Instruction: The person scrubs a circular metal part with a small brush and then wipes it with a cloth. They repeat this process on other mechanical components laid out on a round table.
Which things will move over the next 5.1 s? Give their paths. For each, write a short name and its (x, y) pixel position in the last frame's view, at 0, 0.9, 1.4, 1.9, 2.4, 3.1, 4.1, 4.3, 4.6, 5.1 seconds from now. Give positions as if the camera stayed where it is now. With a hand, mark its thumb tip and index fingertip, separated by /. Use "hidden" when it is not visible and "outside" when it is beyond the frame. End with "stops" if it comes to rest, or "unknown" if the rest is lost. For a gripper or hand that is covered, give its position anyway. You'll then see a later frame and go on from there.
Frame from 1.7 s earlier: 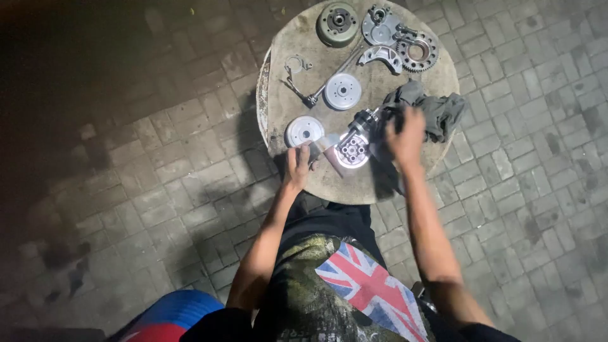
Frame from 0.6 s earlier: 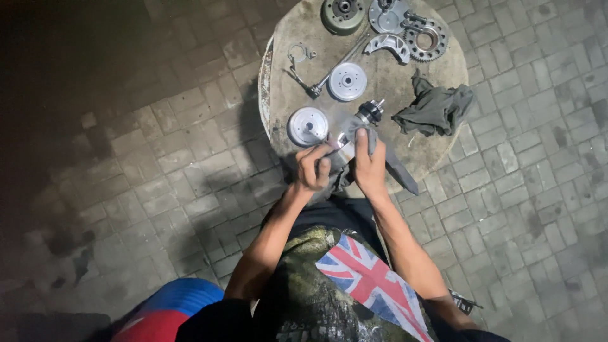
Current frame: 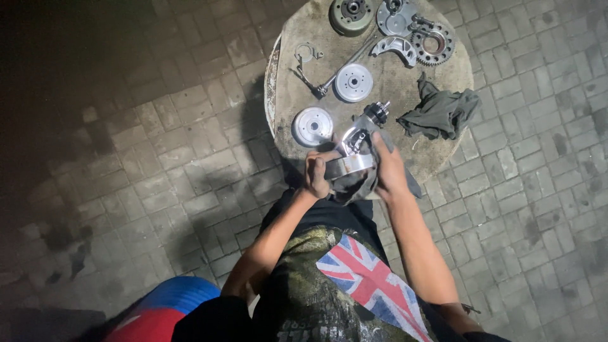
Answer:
curved silver brake shoe: (348, 165) (320, 140) (299, 139) (296, 137) (300, 139) (304, 146) (301, 145) (301, 143) (291, 143) (291, 145)
light grey rag: (360, 181) (414, 93) stops
reddish-brown sandpaper strip: hidden hidden (347, 157) (364, 158) (361, 149) (350, 139) (354, 139) (352, 138) (356, 155) (357, 151)
left hand: (324, 158)/(346, 153) (287, 124)/(329, 146) (284, 121)/(308, 133) (277, 128)/(302, 136) (279, 133)/(306, 139) (286, 139)/(312, 147) (285, 142)/(310, 147) (287, 140)/(312, 146) (270, 137)/(299, 145) (270, 142)/(300, 146)
right hand: (364, 123)/(369, 132) (346, 164)/(352, 148) (343, 170)/(347, 150) (364, 162)/(357, 159) (350, 150)/(351, 149) (347, 139)/(351, 145) (349, 143)/(355, 148) (354, 138)/(359, 146) (352, 154)/(355, 157) (343, 158)/(351, 156)

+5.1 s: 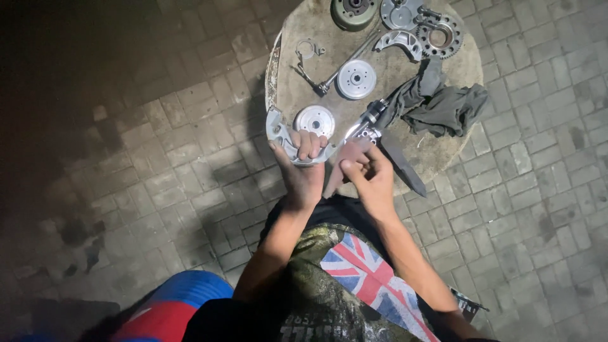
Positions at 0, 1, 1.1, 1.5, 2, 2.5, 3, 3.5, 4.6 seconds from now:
curved silver brake shoe: (288, 147) (300, 147) (298, 147) (303, 146) (308, 152) (306, 147) (305, 138) (310, 130) (309, 124)
reddish-brown sandpaper strip: (347, 160) (348, 159) (346, 158) (347, 160) (350, 160) (349, 156) (350, 150) (349, 139) (348, 137)
left hand: (266, 145)/(297, 148) (283, 137)/(309, 150) (281, 137)/(307, 151) (288, 138)/(311, 155) (297, 143)/(316, 160) (294, 137)/(313, 156) (296, 131)/(313, 149) (301, 123)/(320, 140) (304, 120)/(318, 138)
right hand: (341, 160)/(349, 158) (347, 157)/(346, 153) (348, 156)/(345, 153) (346, 163)/(344, 159) (349, 162)/(350, 166) (342, 159)/(345, 164) (347, 155)/(352, 153) (350, 142)/(361, 133) (343, 136)/(341, 134)

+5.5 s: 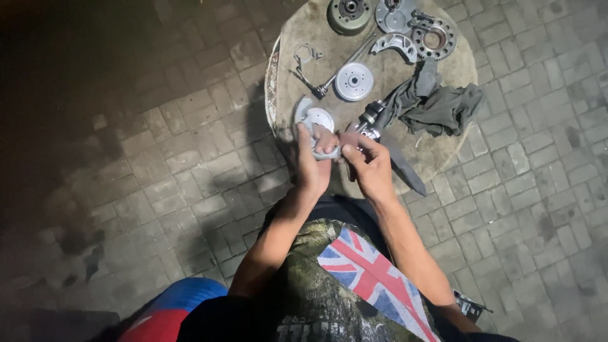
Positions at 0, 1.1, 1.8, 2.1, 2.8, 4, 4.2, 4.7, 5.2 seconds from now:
curved silver brake shoe: (308, 131) (291, 139) (304, 159) (308, 160) (311, 169) (310, 176) (311, 174) (304, 169) (309, 160)
reddish-brown sandpaper strip: (349, 144) (379, 165) (354, 169) (356, 169) (360, 183) (354, 192) (355, 188) (354, 186) (356, 176)
left hand: (295, 125)/(316, 139) (270, 128)/(295, 143) (284, 163)/(314, 159) (302, 161)/(322, 164) (298, 167)/(322, 171) (294, 172)/(318, 178) (294, 171)/(318, 174) (288, 163)/(315, 170) (297, 157)/(321, 162)
right hand: (342, 145)/(340, 144) (378, 148)/(376, 146) (353, 165)/(357, 165) (353, 159)/(356, 163) (359, 172)/(362, 173) (353, 181)/(356, 178) (357, 175)/(359, 174) (346, 173)/(349, 171) (351, 166)/(353, 159)

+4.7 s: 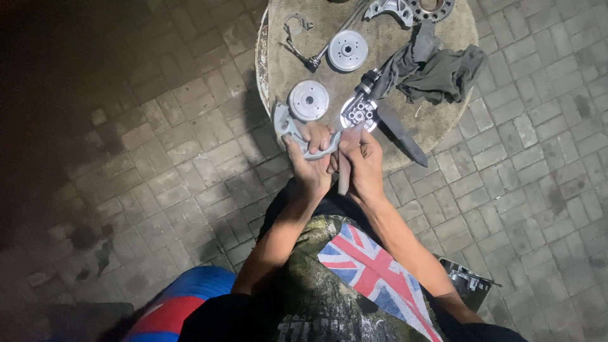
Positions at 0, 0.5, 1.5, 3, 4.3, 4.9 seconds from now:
curved silver brake shoe: (295, 140) (299, 131) (297, 113) (288, 97) (283, 99) (290, 99)
reddish-brown sandpaper strip: (347, 154) (349, 145) (345, 129) (336, 126) (346, 117) (343, 113)
left hand: (278, 135)/(306, 141) (286, 127)/(313, 132) (286, 107)/(309, 116) (272, 89)/(296, 100) (271, 95)/(295, 109) (280, 98)/(310, 114)
right hand: (338, 141)/(341, 139) (344, 134)/(346, 127) (346, 116)/(349, 114) (340, 107)/(343, 109) (342, 111)/(344, 113) (339, 107)/(338, 113)

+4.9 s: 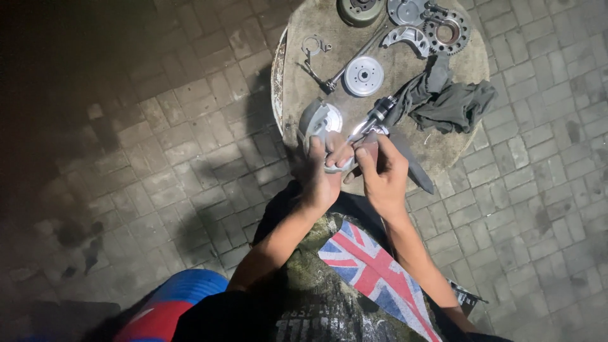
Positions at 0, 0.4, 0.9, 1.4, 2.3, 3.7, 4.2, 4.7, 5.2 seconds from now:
curved silver brake shoe: (316, 138) (314, 133) (312, 130) (320, 126) (314, 131) (416, 88) (471, 62) (470, 67) (457, 78)
reddish-brown sandpaper strip: (366, 152) (369, 148) (366, 151) (370, 144) (374, 151) (466, 119) (520, 88) (504, 90) (494, 98)
left hand: (308, 138)/(335, 152) (310, 133)/(328, 157) (313, 129)/(331, 153) (325, 125)/(337, 147) (307, 126)/(326, 140) (414, 84)/(428, 98) (463, 58)/(478, 73) (464, 61)/(477, 78) (458, 69)/(466, 85)
right hand: (362, 147)/(360, 151) (361, 146)/(365, 157) (354, 151)/(361, 157) (362, 138)/(365, 152) (368, 147)/(367, 160) (457, 126)/(448, 105) (510, 87)/(513, 89) (500, 100)/(493, 87) (486, 106)/(477, 96)

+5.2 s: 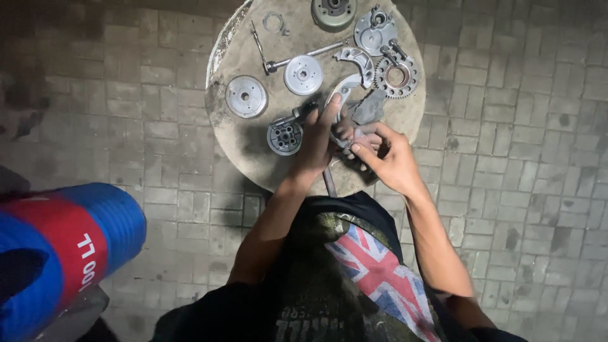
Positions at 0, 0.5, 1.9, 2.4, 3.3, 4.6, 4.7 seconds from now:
curved silver brake shoe: (337, 105) (332, 112) (315, 110) (314, 110) (309, 102) (314, 107) (316, 111)
reddish-brown sandpaper strip: (364, 141) (336, 157) (309, 147) (306, 145) (305, 137) (312, 140) (314, 142)
left hand: (337, 95)/(346, 117) (344, 101)/(333, 128) (327, 98)/(312, 126) (325, 96)/(310, 124) (315, 91)/(305, 119) (317, 99)/(313, 119) (321, 102)/(314, 123)
right hand: (354, 144)/(352, 132) (333, 156)/(327, 149) (303, 143)/(304, 151) (298, 140)/(302, 149) (300, 135)/(300, 144) (309, 140)/(309, 150) (312, 139)/(311, 152)

